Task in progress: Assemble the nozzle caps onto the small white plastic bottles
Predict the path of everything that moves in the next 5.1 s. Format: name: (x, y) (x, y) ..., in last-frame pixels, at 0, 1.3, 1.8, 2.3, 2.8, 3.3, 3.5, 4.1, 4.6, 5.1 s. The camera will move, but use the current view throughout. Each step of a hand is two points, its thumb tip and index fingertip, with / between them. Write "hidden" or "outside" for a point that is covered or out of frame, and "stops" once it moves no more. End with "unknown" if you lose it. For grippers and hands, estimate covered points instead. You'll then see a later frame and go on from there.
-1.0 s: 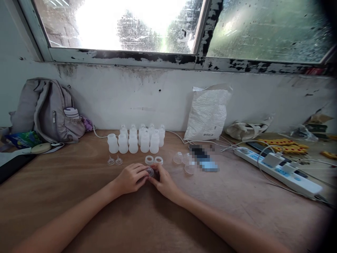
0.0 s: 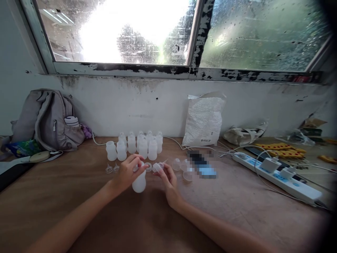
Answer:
white plastic bottle: (139, 180) (144, 201) (145, 186) (150, 196) (152, 180) (152, 169) (152, 166) (140, 181) (152, 193) (152, 193)
white collar with clear nozzle: (157, 168) (151, 175) (144, 167) (155, 176) (156, 158) (154, 154) (155, 154) (140, 164) (162, 176) (162, 178)
clear dome cap: (176, 164) (176, 164) (176, 164) (176, 164) (176, 164) (176, 164) (176, 164) (173, 170) (176, 163) (168, 172)
left hand: (145, 164)/(141, 168) (146, 202)/(155, 195) (154, 183)/(152, 173) (159, 201)/(161, 189) (159, 180)/(161, 175) (160, 170)/(155, 161) (157, 169)/(152, 159) (150, 177)/(147, 173) (162, 193)/(162, 179) (162, 193)/(163, 183)
right hand: (161, 169)/(160, 165) (156, 177)/(148, 168) (151, 175)/(147, 167) (153, 179)/(148, 165) (147, 158)/(146, 156) (147, 156)/(149, 152) (149, 154)/(152, 152) (170, 177)/(166, 170) (179, 166)/(180, 155) (168, 178)/(166, 163)

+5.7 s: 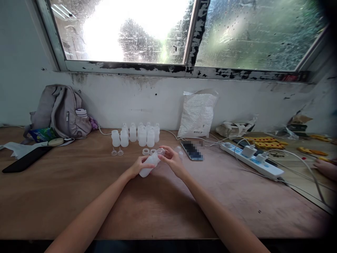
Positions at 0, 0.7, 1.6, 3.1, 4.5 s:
white plastic bottle: (148, 166) (142, 172) (142, 167) (133, 145) (133, 139)
white collar with clear nozzle: (156, 156) (150, 169) (150, 160) (133, 136) (133, 131)
clear dome cap: (160, 153) (158, 171) (155, 163) (133, 132) (133, 128)
left hand: (155, 165)/(157, 160) (144, 179)/(144, 168) (145, 176)/(146, 164) (134, 148)/(130, 142) (123, 152)/(120, 152)
right hand: (160, 156)/(160, 148) (155, 159)/(156, 167) (153, 156)/(151, 161) (155, 152)/(153, 155) (156, 157)/(155, 157)

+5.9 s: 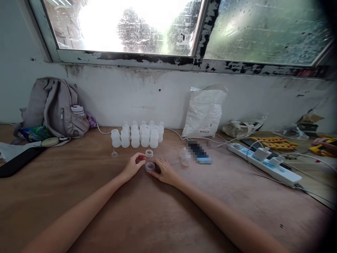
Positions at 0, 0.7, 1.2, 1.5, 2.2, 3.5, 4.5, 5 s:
clear silicone nozzle: (141, 159) (149, 165) (152, 164) (154, 166) (154, 164) (152, 164) stops
left hand: (145, 161)/(146, 157) (153, 173)/(154, 160) (156, 172)/(155, 162) (159, 172)/(156, 164) (156, 169)/(153, 168) (151, 167)/(151, 163) (142, 160)/(145, 156) (125, 133)/(124, 133)
right hand: (151, 172)/(149, 162) (154, 163)/(153, 163) (158, 160)/(157, 162) (159, 158)/(159, 161) (159, 158)/(159, 162) (156, 168)/(153, 162) (154, 166)/(153, 162) (156, 165)/(154, 161)

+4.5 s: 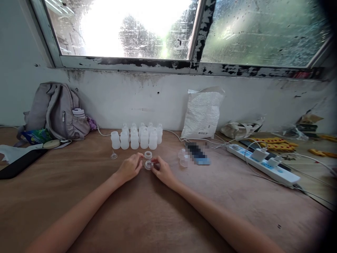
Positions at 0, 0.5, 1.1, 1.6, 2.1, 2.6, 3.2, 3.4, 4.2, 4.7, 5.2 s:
white plastic bottle: (124, 141) (124, 141) (144, 160) (156, 166) (155, 168) (149, 170) (152, 165) (148, 163) (157, 175) (163, 177) (160, 176)
white screw collar ring: (148, 165) (149, 165) (155, 159) (163, 153) (159, 153) (158, 153) (154, 149) (151, 148) (163, 159) (170, 158) (167, 163)
clear silicone nozzle: (148, 165) (149, 165) (158, 155) (166, 151) (162, 148) (162, 148) (155, 144) (151, 143) (166, 154) (172, 153) (171, 161)
left hand: (141, 161)/(144, 157) (124, 135)/(123, 135) (142, 152)/(144, 152) (161, 166)/(154, 153) (160, 169)/(161, 159) (148, 161)/(159, 168) (156, 164)/(158, 166) (152, 160)/(155, 163) (164, 183)/(164, 174) (169, 186)/(168, 182) (162, 184)/(164, 170)
right hand: (153, 167)/(151, 163) (154, 166)/(152, 162) (155, 160)/(155, 157) (164, 153)/(162, 152) (162, 153)/(159, 149) (164, 155)/(156, 150) (159, 152)/(153, 148) (161, 149)/(156, 148) (156, 158)/(156, 156) (159, 157)/(162, 158) (159, 159)/(161, 161)

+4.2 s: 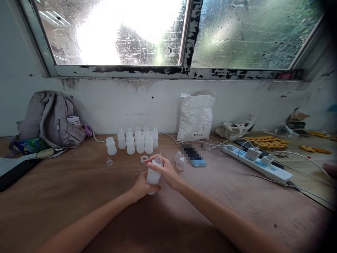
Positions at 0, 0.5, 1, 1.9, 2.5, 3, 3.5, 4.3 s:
white plastic bottle: (153, 180) (158, 182) (155, 180) (145, 170) (143, 171) (144, 173) (147, 176) (147, 179)
white screw collar ring: (157, 163) (164, 162) (162, 167) (149, 155) (145, 157) (148, 159) (153, 162) (155, 168)
clear silicone nozzle: (160, 158) (166, 157) (165, 165) (149, 150) (145, 152) (149, 154) (155, 158) (159, 163)
clear dome cap: (180, 164) (180, 164) (180, 164) (180, 164) (169, 165) (164, 165) (158, 152) (156, 161)
left hand: (159, 187)/(159, 179) (164, 191)/(163, 187) (158, 189)/(160, 174) (150, 169)/(151, 165) (150, 170)/(149, 167) (151, 173)/(150, 169) (153, 180)/(153, 171) (153, 185)/(155, 177)
right hand: (150, 163)/(150, 161) (153, 162)/(156, 162) (154, 163)/(156, 166) (161, 153)/(163, 149) (172, 167)/(168, 160) (164, 163)/(162, 157) (164, 147)/(160, 144) (161, 163)/(164, 159)

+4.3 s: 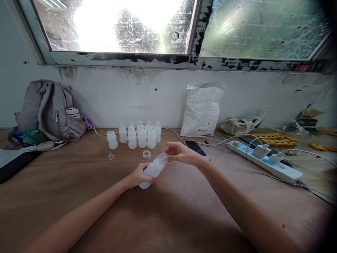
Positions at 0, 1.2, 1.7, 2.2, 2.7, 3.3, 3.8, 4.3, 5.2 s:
white plastic bottle: (150, 176) (147, 178) (141, 176) (141, 176) (144, 174) (135, 152) (128, 146) (125, 146) (124, 140)
white screw collar ring: (158, 164) (161, 172) (155, 173) (153, 168) (155, 165) (136, 142) (127, 137) (124, 139) (123, 132)
clear silicone nozzle: (162, 160) (165, 171) (159, 172) (156, 164) (157, 162) (136, 139) (127, 134) (124, 135) (123, 128)
clear dome cap: (163, 159) (166, 171) (159, 170) (157, 165) (158, 162) (136, 139) (127, 134) (124, 135) (123, 128)
left hand: (156, 182)/(158, 173) (142, 159)/(146, 161) (139, 164)/(141, 175) (140, 172)/(140, 184) (145, 173)/(147, 177) (138, 158)/(136, 148) (132, 152)/(127, 146) (128, 152)/(121, 147) (127, 146)/(120, 142)
right hand: (166, 160)/(169, 155) (166, 163)/(168, 170) (158, 160)/(152, 171) (156, 165)/(149, 175) (160, 159)/(155, 160) (167, 150)/(164, 152) (161, 153)/(160, 157) (159, 156)/(159, 160) (159, 157)/(158, 161)

